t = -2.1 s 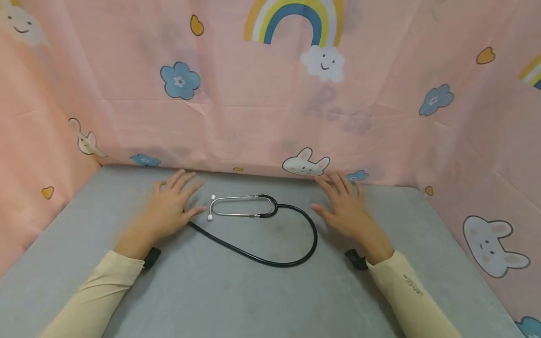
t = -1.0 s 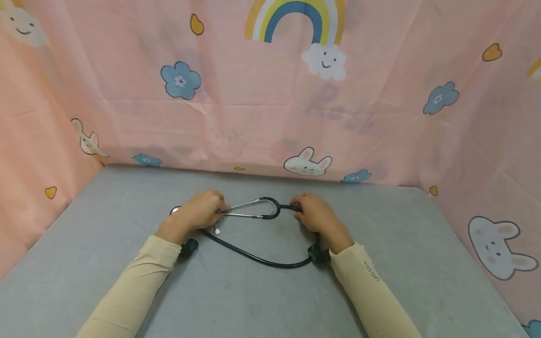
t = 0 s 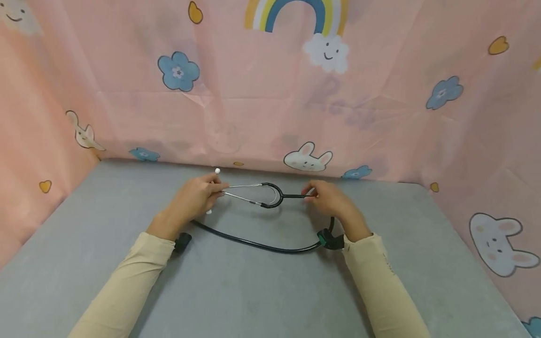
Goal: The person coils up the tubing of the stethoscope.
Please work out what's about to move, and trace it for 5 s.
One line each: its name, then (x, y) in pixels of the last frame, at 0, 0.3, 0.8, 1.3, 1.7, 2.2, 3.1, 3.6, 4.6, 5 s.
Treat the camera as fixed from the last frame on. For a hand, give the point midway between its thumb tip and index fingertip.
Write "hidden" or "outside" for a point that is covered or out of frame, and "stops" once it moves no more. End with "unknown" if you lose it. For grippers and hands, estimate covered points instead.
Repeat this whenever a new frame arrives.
black stethoscope: (264, 202) (261, 197) (261, 196) (275, 211) (282, 220) (290, 224) (278, 187) (268, 183) (262, 186) (251, 181)
left hand: (234, 190) (232, 189) (234, 190) (250, 199) (260, 209) (269, 213) (262, 190) (255, 185) (250, 185) (243, 181)
right hand: (311, 196) (319, 193) (309, 179) (301, 179) (291, 188) (288, 189) (266, 195) (255, 202) (257, 204) (275, 189)

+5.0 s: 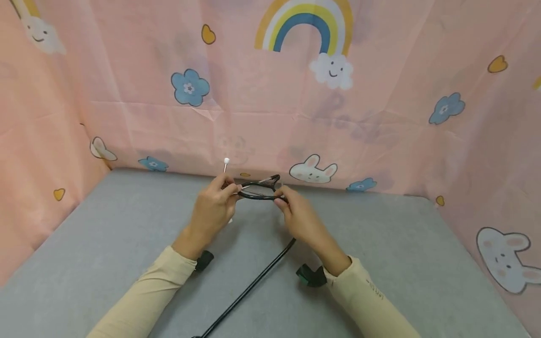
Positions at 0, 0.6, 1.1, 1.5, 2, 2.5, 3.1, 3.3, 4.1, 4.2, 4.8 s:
black stethoscope: (258, 191) (277, 209) (278, 214) (279, 216) (270, 197) (256, 176) (252, 182) (254, 189) (255, 195) (254, 196) (262, 206)
left hand: (250, 190) (266, 203) (266, 204) (273, 209) (258, 192) (244, 174) (245, 180) (250, 187) (255, 195) (257, 195) (263, 205)
right hand: (281, 199) (283, 170) (283, 171) (288, 175) (272, 185) (252, 196) (250, 204) (258, 200) (257, 202) (258, 201) (265, 196)

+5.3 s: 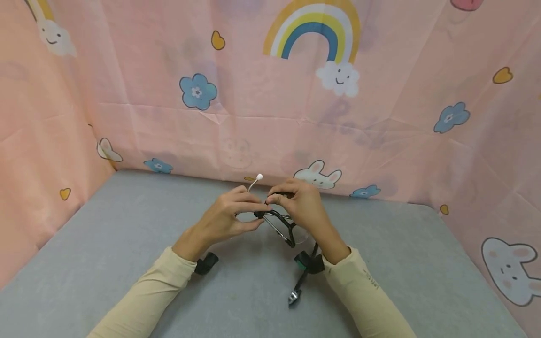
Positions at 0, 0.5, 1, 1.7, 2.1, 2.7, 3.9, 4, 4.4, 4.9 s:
black stethoscope: (272, 217) (275, 215) (280, 211) (257, 184) (266, 192) (248, 189) (276, 223) (277, 224) (274, 212) (263, 188)
left hand: (274, 214) (273, 212) (276, 210) (256, 186) (259, 189) (245, 188) (277, 217) (278, 218) (274, 208) (262, 189)
right hand: (276, 197) (288, 187) (283, 188) (258, 204) (273, 201) (258, 205) (280, 194) (281, 195) (288, 195) (279, 200)

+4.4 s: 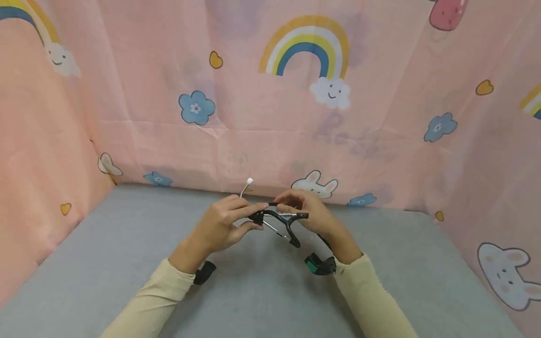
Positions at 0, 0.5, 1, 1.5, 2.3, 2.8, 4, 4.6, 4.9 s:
black stethoscope: (272, 221) (261, 197) (250, 188) (245, 186) (251, 202) (266, 220) (267, 216) (240, 185) (238, 184)
left hand: (272, 217) (260, 198) (249, 190) (240, 191) (252, 201) (262, 218) (267, 211) (241, 185) (240, 182)
right hand: (285, 204) (277, 209) (260, 217) (256, 218) (264, 213) (274, 208) (281, 194) (261, 211) (250, 222)

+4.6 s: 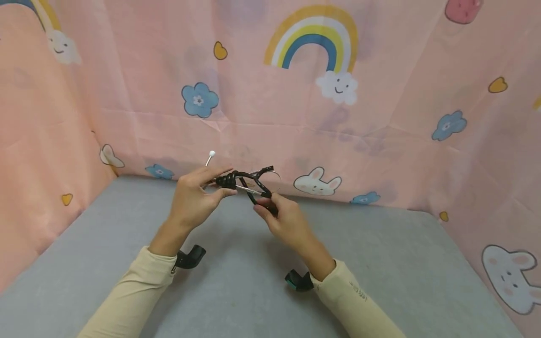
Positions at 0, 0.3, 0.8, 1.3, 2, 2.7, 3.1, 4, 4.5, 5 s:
black stethoscope: (243, 181) (240, 179) (247, 198) (264, 231) (273, 219) (272, 219) (264, 200) (248, 179) (250, 187) (250, 191)
left hand: (244, 181) (242, 178) (249, 196) (265, 225) (275, 219) (268, 216) (261, 201) (246, 182) (251, 186) (255, 188)
right hand: (263, 208) (252, 218) (258, 219) (270, 214) (281, 204) (285, 199) (286, 196) (259, 210) (260, 216) (262, 206)

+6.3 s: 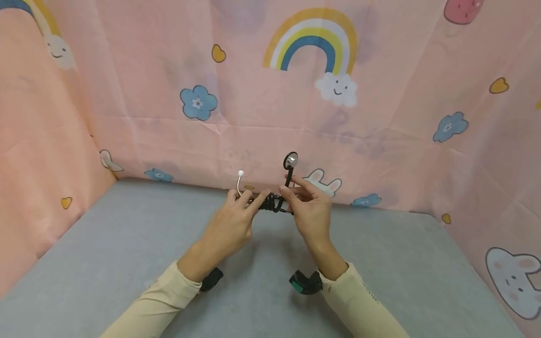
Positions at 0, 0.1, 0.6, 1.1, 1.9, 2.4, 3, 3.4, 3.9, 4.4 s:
black stethoscope: (273, 202) (274, 201) (266, 189) (263, 183) (264, 185) (268, 190) (263, 180) (258, 186) (254, 211) hidden
left hand: (269, 200) (268, 200) (261, 196) (258, 193) (257, 193) (265, 197) (257, 189) (253, 188) (249, 207) unknown
right hand: (291, 180) (293, 179) (296, 178) (291, 186) (287, 192) (292, 189) (297, 184) (289, 185) (279, 212) unknown

